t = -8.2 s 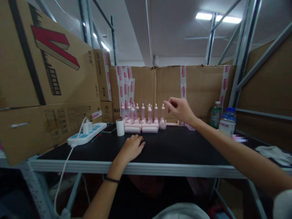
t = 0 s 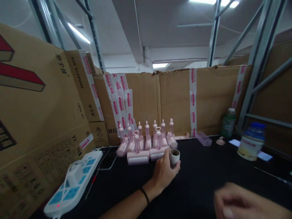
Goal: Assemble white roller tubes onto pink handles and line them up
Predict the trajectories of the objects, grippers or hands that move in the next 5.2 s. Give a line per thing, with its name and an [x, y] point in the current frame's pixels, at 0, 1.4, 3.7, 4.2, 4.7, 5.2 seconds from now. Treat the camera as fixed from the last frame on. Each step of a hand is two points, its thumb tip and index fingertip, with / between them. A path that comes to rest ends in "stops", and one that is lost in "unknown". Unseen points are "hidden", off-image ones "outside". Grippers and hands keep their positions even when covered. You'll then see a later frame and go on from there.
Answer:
pink cap with hanging loop: [221, 141] [221, 141] [221, 141] [221, 141] [221, 141] [210, 153]
bottle with blue cap: [251, 142] [251, 142] hidden [229, 130] [226, 129] [226, 129]
left hand: [178, 163]/[174, 154] [178, 160]/[174, 150] stops
right hand: [210, 186]/[215, 203] [217, 140]/[214, 139] unknown

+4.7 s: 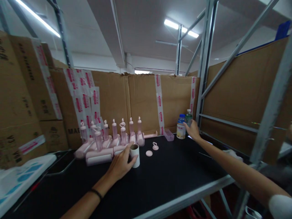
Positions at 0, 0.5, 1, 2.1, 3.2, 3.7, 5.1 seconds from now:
white roller tube: [135, 156] [135, 155] [143, 150] [142, 153] [140, 154] [141, 156] [142, 152]
round pink end cap: [156, 148] [156, 148] [156, 148] [156, 147] [143, 139] [141, 145] [140, 143]
pink cap with hanging loop: [155, 145] [155, 144] [158, 136] hidden [161, 141] stops
left hand: [135, 155]/[134, 144] [139, 153]/[136, 145] [147, 148]/[143, 142] [143, 148]/[141, 145] [143, 150]/[140, 144] stops

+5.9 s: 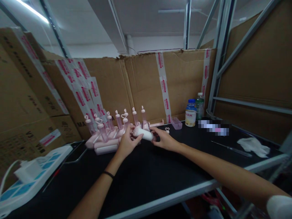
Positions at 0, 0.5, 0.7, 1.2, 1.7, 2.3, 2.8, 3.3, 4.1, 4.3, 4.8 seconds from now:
white roller tube: [144, 134] [141, 131] [140, 129] [139, 130] [140, 131] [142, 138] [144, 142] [140, 139] [140, 143] [142, 142] [145, 139]
round pink end cap: [154, 138] [153, 133] [152, 131] [149, 131] [149, 131] hidden hidden hidden hidden hidden hidden
round pink end cap: [136, 131] [131, 128] hidden hidden hidden hidden hidden hidden hidden hidden hidden
pink roller housing: [156, 123] [156, 123] [156, 123] [156, 123] [156, 123] [156, 123] [156, 123] [152, 126] [156, 111] [160, 124] [154, 138]
left hand: [143, 135]/[137, 130] [139, 130]/[133, 127] [137, 128]/[132, 127] [135, 128]/[134, 128] [135, 129]/[135, 129] [139, 132]/[141, 130] [146, 138]/[145, 130] [140, 135]/[139, 129] [140, 138]/[140, 133] [142, 139]/[141, 132] [145, 134]/[141, 131]
right hand: [153, 142]/[148, 129] [153, 137]/[151, 125] [152, 136]/[151, 130] [152, 135]/[149, 131] [154, 135]/[149, 126] [147, 150]/[145, 129] [147, 159]/[144, 126] [156, 126]/[155, 126] [157, 110]/[156, 110] [158, 117]/[157, 118] [153, 129]/[150, 135]

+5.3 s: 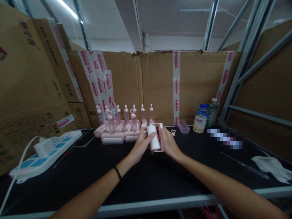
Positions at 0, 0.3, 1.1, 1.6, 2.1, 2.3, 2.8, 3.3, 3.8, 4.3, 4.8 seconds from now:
white roller tube: [154, 137] [152, 138] [154, 139] [154, 140] [154, 139] [153, 139] [145, 134] [144, 137] [144, 138] [143, 137] [140, 134]
pink roller housing: [160, 138] [158, 141] [160, 141] [160, 141] [159, 140] [159, 140] [152, 134] [150, 137] [150, 138] [149, 136] [147, 133]
translucent pink handle: hidden hidden hidden hidden hidden hidden hidden hidden [184, 124] [175, 114] [162, 129]
left hand: [155, 133]/[151, 130] [155, 133]/[152, 126] [158, 136]/[157, 127] [158, 138]/[155, 126] [158, 141]/[155, 130] [158, 141]/[155, 130] [145, 127]/[151, 128] [150, 130]/[149, 131] [151, 131]/[149, 131] [149, 129]/[147, 129] [146, 126]/[143, 125]
right hand: [160, 128]/[154, 129] [158, 126]/[155, 130] [161, 125]/[160, 130] [159, 126]/[161, 130] [162, 126]/[162, 131] [161, 127]/[161, 132] [181, 113]/[180, 113] unknown

